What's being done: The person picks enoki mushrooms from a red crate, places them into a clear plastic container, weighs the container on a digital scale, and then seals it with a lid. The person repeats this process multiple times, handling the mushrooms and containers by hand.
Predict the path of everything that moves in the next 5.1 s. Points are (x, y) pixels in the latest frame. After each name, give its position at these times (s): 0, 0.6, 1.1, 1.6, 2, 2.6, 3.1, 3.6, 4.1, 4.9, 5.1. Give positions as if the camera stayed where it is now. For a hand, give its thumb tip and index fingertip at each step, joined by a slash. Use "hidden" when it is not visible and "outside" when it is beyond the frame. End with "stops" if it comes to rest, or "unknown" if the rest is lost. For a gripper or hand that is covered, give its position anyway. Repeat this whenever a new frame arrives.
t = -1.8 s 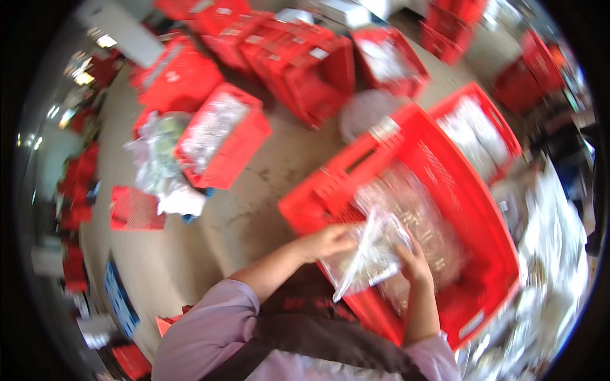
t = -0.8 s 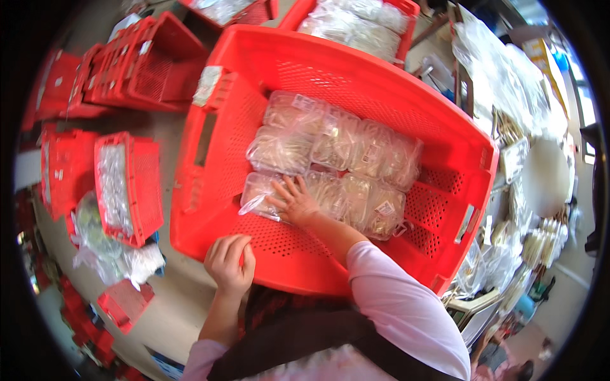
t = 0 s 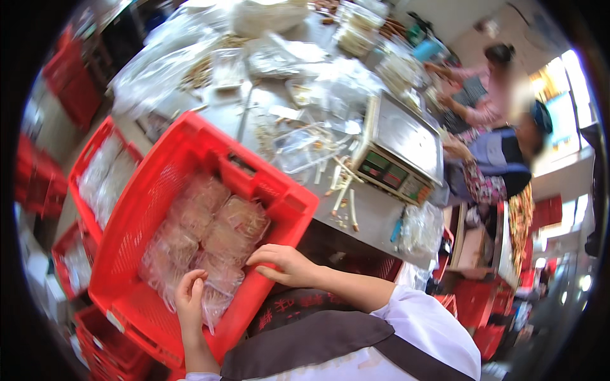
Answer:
bagged clear box of pale stalks: (420, 231) (420, 231) (442, 231) (407, 199) (226, 261) (372, 198) (212, 230) (245, 237) (184, 301) (154, 287) (154, 287)
left hand: (198, 280)/(202, 273) (397, 241)/(395, 230) (422, 252)/(413, 228) (396, 223)/(368, 182) (219, 281)/(212, 242) (359, 225)/(349, 191) (205, 240)/(209, 228) (249, 231)/(245, 222) (203, 308)/(206, 311) (172, 261)/(163, 250) (171, 263)/(161, 252)
right hand: (259, 271)/(252, 264) (424, 241)/(421, 240) (449, 250)/(435, 240) (420, 230)/(409, 192) (295, 259)/(264, 222) (408, 193)/(387, 169) (333, 215)/(303, 204) (337, 204)/(319, 202) (313, 189)/(297, 191) (303, 215)/(295, 212) (301, 212)/(295, 210)

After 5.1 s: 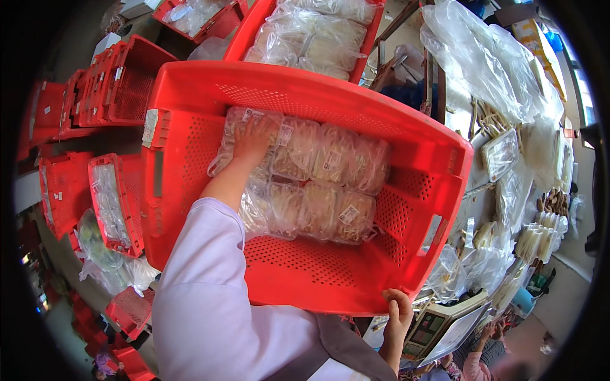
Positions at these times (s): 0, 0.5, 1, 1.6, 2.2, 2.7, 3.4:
bagged clear box of pale stalks: (255, 208) (255, 208) (255, 208) (255, 208) (228, 237) (247, 199) (238, 181)
left hand: (265, 140)/(273, 123) (327, 166)/(335, 145) (333, 166)/(340, 147) (278, 143)/(277, 118) (238, 203)/(235, 200) (262, 163)/(264, 149) (272, 177)/(277, 155)

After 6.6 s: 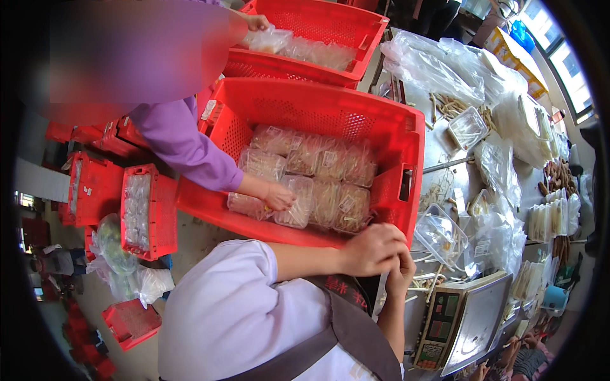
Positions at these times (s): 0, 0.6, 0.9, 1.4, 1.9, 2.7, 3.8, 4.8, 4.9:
bagged clear box of pale stalks: hidden (311, 29) (311, 29) (354, 208) (351, 208) (273, 130) (270, 138) stops
bagged clear box of pale stalks: hidden hidden (325, 191) (325, 191) (325, 191) (325, 191) (324, 204) (324, 212) hidden
left hand: (392, 262)/(402, 251) (333, 230)/(334, 226) (338, 236)/(338, 233) (339, 223)/(340, 218) (354, 217)/(353, 218) (281, 128)/(279, 124) (336, 199)/(342, 192) (347, 187)/(348, 184) (374, 203)/(378, 201)

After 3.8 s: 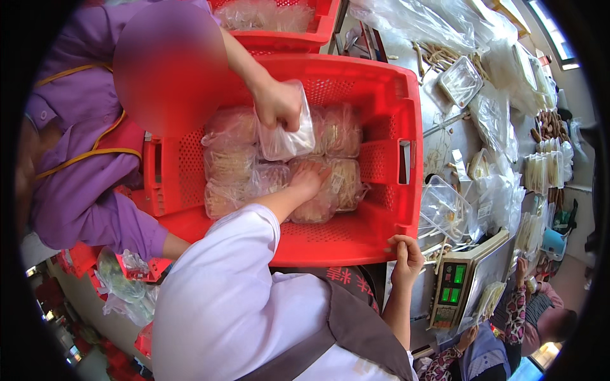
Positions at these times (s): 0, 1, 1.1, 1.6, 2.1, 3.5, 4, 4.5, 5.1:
clear plastic container: hidden hidden hidden hidden hidden (498, 136) (501, 170) (429, 311) (427, 311)
clear plastic lid: hidden hidden hidden hidden hidden hidden (507, 164) (431, 310) (429, 310)
bunch of pale mushroom stalks: hidden hidden hidden hidden hidden hidden (502, 170) (430, 311) (428, 311)
bundle of clear plastic bags with labels: hidden hidden hidden (486, 207) (486, 207) (466, 197) (490, 215) (464, 259) (464, 259)
left hand: (322, 177)/(326, 167) (333, 167)/(333, 162) (369, 188)/(373, 184) (412, 255)/(418, 249) (421, 259)/(425, 256) (494, 129)/(492, 124) (493, 153)/(491, 146) (431, 295)/(438, 279) (449, 300)/(447, 285)
right hand: (401, 241)/(395, 237) (395, 241)/(389, 237) (391, 240)/(387, 235) (390, 258)/(387, 252) (406, 302)/(404, 296) (418, 307)/(416, 301) (420, 306)/(418, 300) (436, 324)/(445, 313) (441, 324)/(446, 313)

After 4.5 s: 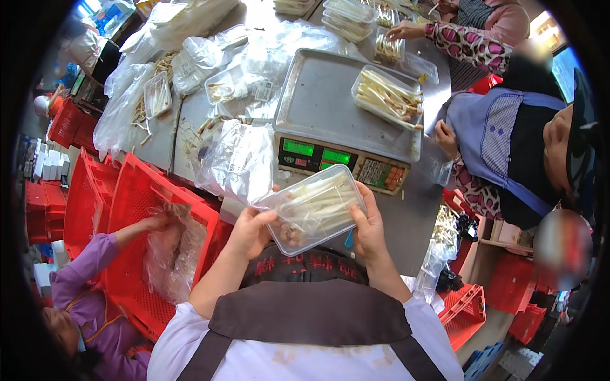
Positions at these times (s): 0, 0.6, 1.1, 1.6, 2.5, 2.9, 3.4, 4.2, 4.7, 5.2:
clear plastic container: (313, 211) (317, 212) (314, 205) (320, 235) (330, 218) (325, 229) (292, 232) (294, 223) stops
clear plastic lid: (313, 208) (314, 210) (299, 197) (277, 222) (299, 212) (282, 229) (249, 236) (319, 231) (376, 229) (332, 228)
bunch of pale mushroom stalks: (314, 210) (317, 210) (313, 204) (321, 234) (328, 218) (328, 229) (292, 232) (294, 223) (294, 221) (291, 226)
left hand: (270, 209)/(271, 187) (274, 193)/(294, 174) (295, 215)/(298, 185) (291, 225)/(321, 208) (245, 151)/(245, 158) (273, 175)/(303, 158) (291, 204)/(312, 180) (260, 186)/(316, 180) (263, 179)/(311, 175) (262, 189)/(311, 178)
right hand: (349, 205)/(350, 182) (357, 196)/(352, 180) (329, 219)/(336, 216) (368, 189)/(368, 195) (350, 207)/(348, 191) (341, 199)/(330, 194) (298, 201)/(316, 175) (444, 202)/(436, 204) (425, 226)/(430, 223) (401, 215)/(405, 200)

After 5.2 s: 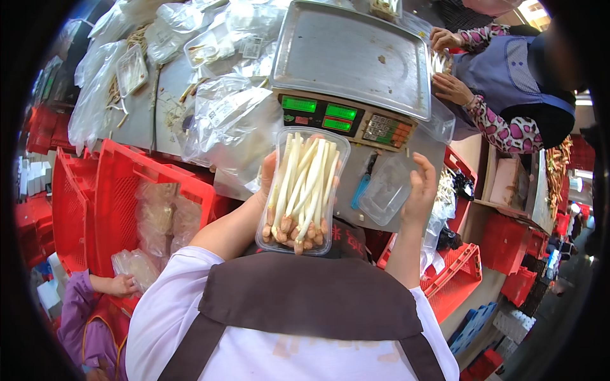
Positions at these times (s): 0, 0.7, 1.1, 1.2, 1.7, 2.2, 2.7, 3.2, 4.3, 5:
clear plastic container: (303, 191) (297, 170) (297, 179) (299, 182) (310, 181) (322, 205) (328, 171) (305, 165) (265, 152) (286, 158)
bunch of pale mushroom stalks: (303, 191) (295, 171) (295, 181) (297, 183) (308, 180) (321, 200) (327, 173) (325, 176) (325, 174) (330, 175)
left hand: (268, 152)/(321, 137) (251, 135)/(306, 126) (243, 143)/(303, 127) (241, 146)/(301, 125) (241, 145)/(311, 124) (304, 155)/(341, 170) (321, 184)/(315, 136) (299, 172)/(294, 137) (232, 164)/(260, 129) (275, 171)/(268, 157)
right hand: (412, 174)/(415, 159) (336, 187)/(337, 160) (334, 186)/(334, 163) (332, 187)/(333, 167) (342, 169)/(340, 162) (319, 162)/(313, 157) (380, 143)/(345, 131) (369, 143)/(336, 133) (372, 142)/(327, 132) (381, 147)/(325, 134)

